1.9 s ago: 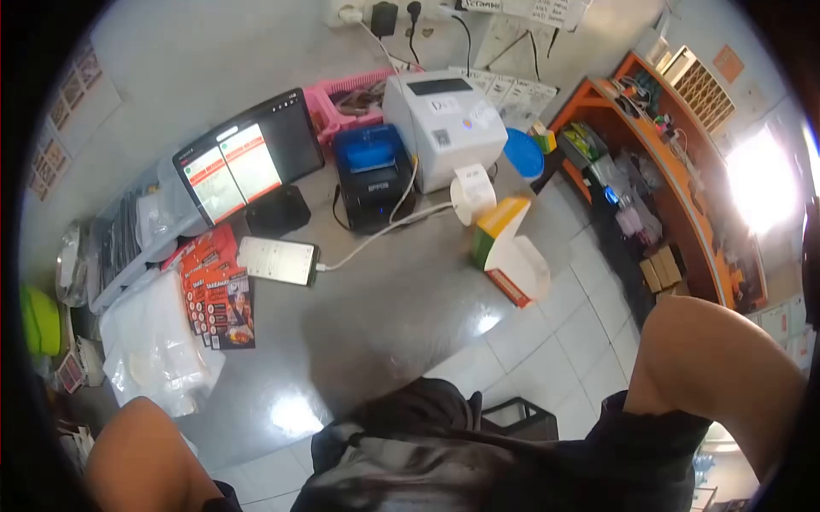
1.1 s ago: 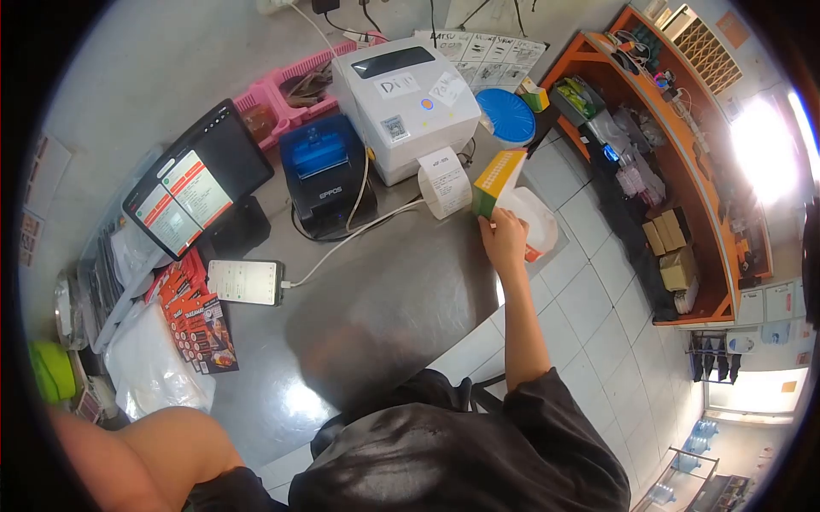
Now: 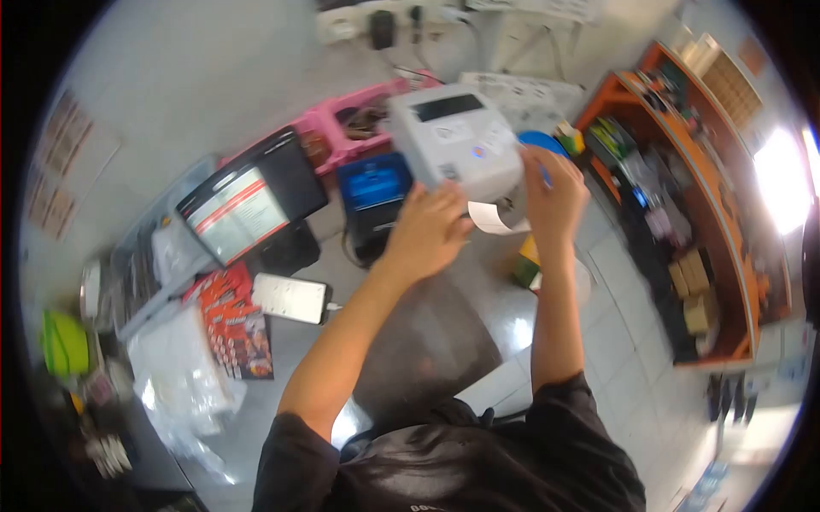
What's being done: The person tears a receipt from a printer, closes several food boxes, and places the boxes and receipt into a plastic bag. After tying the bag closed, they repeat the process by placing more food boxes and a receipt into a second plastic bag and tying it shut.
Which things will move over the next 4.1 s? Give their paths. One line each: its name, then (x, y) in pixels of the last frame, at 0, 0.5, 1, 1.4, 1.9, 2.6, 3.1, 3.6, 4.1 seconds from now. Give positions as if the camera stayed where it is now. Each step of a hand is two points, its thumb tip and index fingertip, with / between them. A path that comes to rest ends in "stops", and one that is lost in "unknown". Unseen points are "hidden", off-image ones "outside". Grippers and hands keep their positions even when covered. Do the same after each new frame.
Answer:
long white receipt strip: (492, 219) (268, 394) outside (154, 496) (153, 449) (149, 433) (141, 436) stops
left hand: (456, 230)/(460, 193) (283, 435)/(283, 417) outside outside/(183, 511) (155, 464)/(144, 455) (146, 437)/(132, 419) (145, 447)/(140, 439) (165, 468)/(161, 462) (174, 425)/(158, 406)
right hand: (524, 161)/(521, 157) (214, 393)/(206, 364) outside/(157, 497) (142, 499)/(127, 491) (151, 448)/(142, 436) (119, 413)/(118, 412) (175, 400)/(172, 393) (169, 386)/(171, 384) (145, 379)/(147, 374)

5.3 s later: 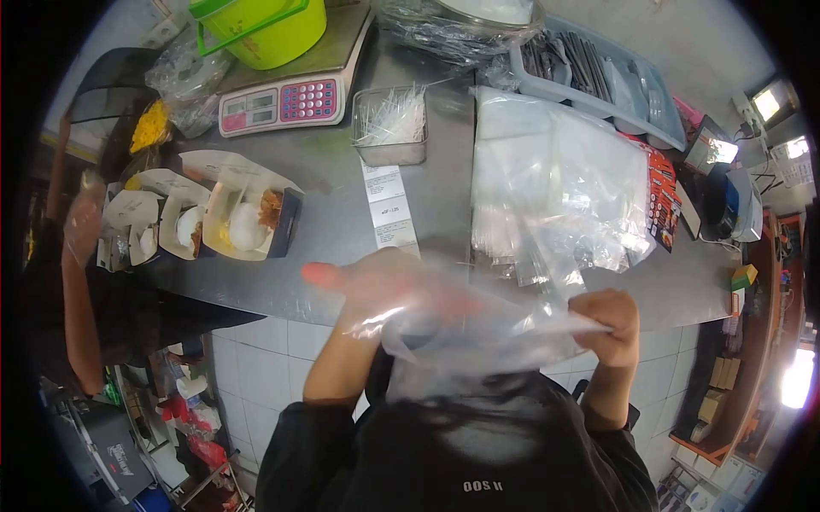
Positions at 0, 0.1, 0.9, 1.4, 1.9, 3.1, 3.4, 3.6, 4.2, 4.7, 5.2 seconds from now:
clear plastic carrier bag: (480, 320) (487, 296) (531, 274) (578, 283) (527, 241) (529, 256) (525, 259) (527, 258) (529, 242) (518, 203) (551, 234)
crumpled clear plastic bag: (487, 9) (487, 9) (487, 9) (487, 9) (487, 9) outside outside outside (628, 85) (564, 298) (585, 258)
left hand: (422, 347)/(447, 321) (442, 332)/(461, 298) (479, 304)/(467, 307) (472, 304)/(472, 283) (519, 310)/(527, 296) (449, 247)/(449, 242) (448, 237)/(448, 230) (451, 234)/(452, 226) (464, 199)/(474, 212) (498, 259)/(509, 235) (469, 335)/(483, 313)
right hand: (565, 333)/(560, 326) (564, 303)/(560, 298) (583, 313)/(582, 312) (641, 299)/(639, 305) (527, 255)/(535, 222) outside outside outside (653, 148)/(630, 107) (511, 299)/(506, 282) (632, 218)/(633, 199)

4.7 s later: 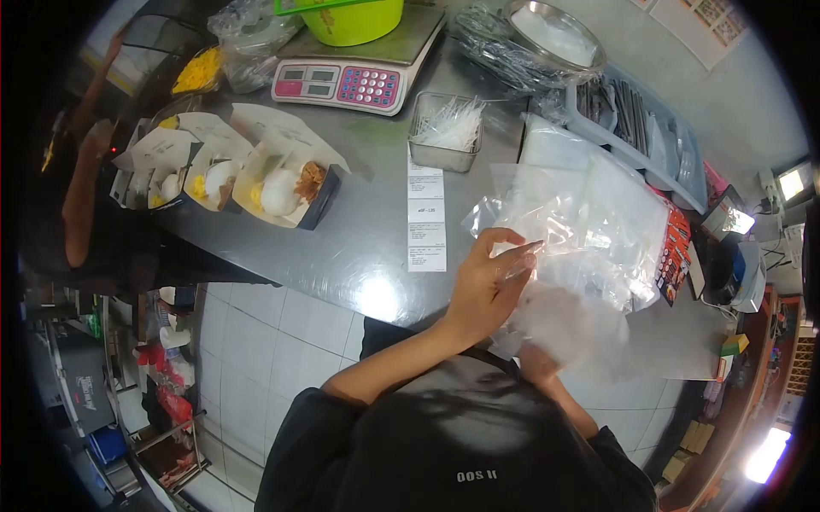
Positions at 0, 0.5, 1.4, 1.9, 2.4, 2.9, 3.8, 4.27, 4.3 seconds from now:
clear plastic carrier bag: (545, 230) (569, 261) stops
crumpled clear plastic bag: (570, 326) (599, 293) (514, 224) (403, 229) (393, 228) (417, 230) stops
orange Mang Katsu food box: (287, 188) (287, 188) (287, 188) (287, 188) (295, 189) (307, 204) (318, 204) (290, 208) (294, 208)
left hand: (532, 275)/(545, 255) (488, 340)/(507, 322) (480, 260)/(483, 213) (326, 247)/(328, 188) (246, 209)/(237, 204) (267, 232)/(255, 218) (237, 196)/(249, 195) (204, 160)/(213, 142) (210, 156)/(220, 142)
right hand: (525, 317)/(523, 300) (648, 264)/(651, 249) (504, 228)/(484, 191) (392, 233)/(371, 189) (369, 206)/(384, 215) (333, 208)/(347, 180) (354, 214)/(352, 182) (325, 139)/(349, 105) (326, 136)/(351, 112)

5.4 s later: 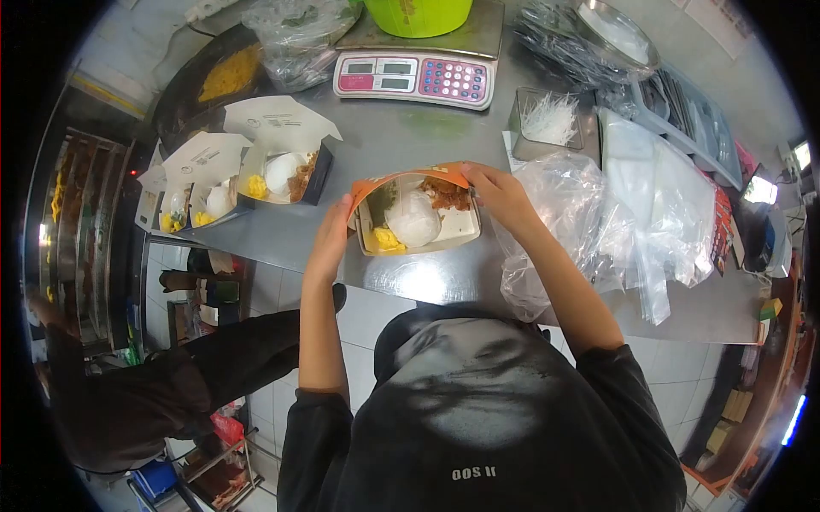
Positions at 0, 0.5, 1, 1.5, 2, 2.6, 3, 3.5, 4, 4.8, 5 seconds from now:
orange Mang Katsu food box: (418, 212) (414, 211) (416, 211) (411, 208) (411, 207) (422, 154) (416, 139) stops
orange Mang Katsu food box: (282, 175) (282, 175) (282, 175) (282, 175) (282, 175) (282, 175) (306, 196) (283, 206) stops
left hand: (339, 197)/(361, 203) (348, 203)/(360, 203) (386, 231)/(360, 194) (394, 256)/(397, 205) (388, 253)/(396, 217) (257, 207)/(246, 209) (288, 235)/(265, 239) (266, 212)/(260, 205) (252, 224)/(265, 213) (244, 205)/(265, 210) (274, 219)/(267, 201)
right hand: (465, 167)/(459, 169) (464, 182)/(467, 167) (458, 205)/(468, 180) (460, 239)/(446, 189) (462, 234)/(428, 216) (461, 184)/(442, 164) (328, 124)/(322, 75) (310, 217)/(293, 203) (325, 193)/(340, 178) (328, 170)/(335, 170) (333, 192)/(338, 164)

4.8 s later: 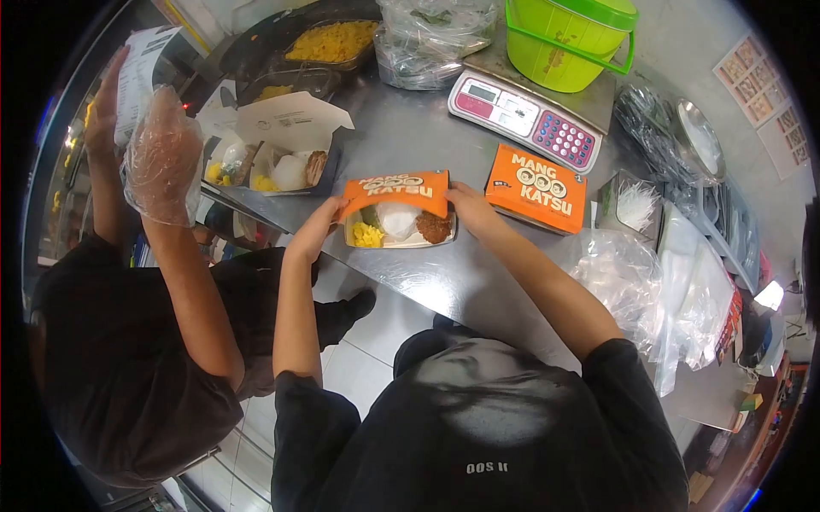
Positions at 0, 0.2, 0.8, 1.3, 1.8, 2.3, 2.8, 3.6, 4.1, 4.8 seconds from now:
orange Mang Katsu food box: (536, 188) (536, 188) (536, 188) (536, 188) (536, 188) (530, 206) (533, 203) (534, 207) (447, 199) (444, 201)
orange Mang Katsu food box: (398, 211) (399, 212) (398, 207) (408, 210) (550, 172) (545, 171) (545, 167) (543, 168) (449, 158) (446, 158)
left hand: (338, 191)/(352, 202) (375, 219)/(363, 196) (374, 246)/(374, 201) (365, 233)/(356, 208) (521, 192)/(529, 152) (504, 205)/(504, 146) (501, 201)/(507, 148) (509, 204)/(495, 149) (398, 170)/(397, 152) (396, 169)/(392, 152)
right hand: (445, 189)/(442, 189) (442, 212)/(450, 184) (432, 237)/(418, 206) (442, 251)/(437, 229) (569, 219)/(580, 190) (566, 229)/(583, 188) (566, 226)/(582, 183) (559, 215)/(582, 187) (484, 202)/(489, 174) (485, 208)/(492, 178)

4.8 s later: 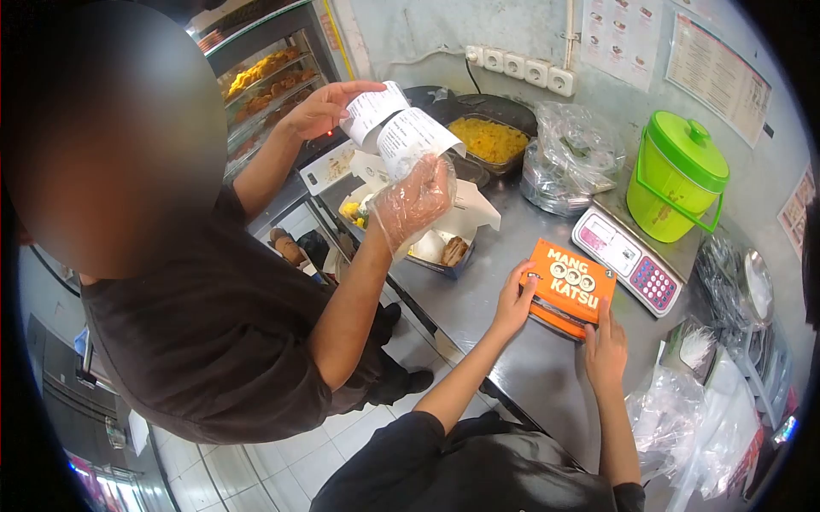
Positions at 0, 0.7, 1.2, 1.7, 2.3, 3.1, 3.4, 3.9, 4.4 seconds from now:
orange Mang Katsu food box: (559, 316) (580, 291) stops
orange Mang Katsu food box: (570, 282) (585, 258) stops
left hand: (533, 279)/(532, 264) (604, 375)/(613, 368) (586, 378)/(591, 373) (582, 412)/(586, 408) (587, 426)/(594, 416) stops
right hand: (591, 330)/(602, 307) (632, 409)/(648, 393) (644, 409)/(645, 403) (655, 425)/(654, 416) (654, 424)/(653, 416) outside outside outside outside

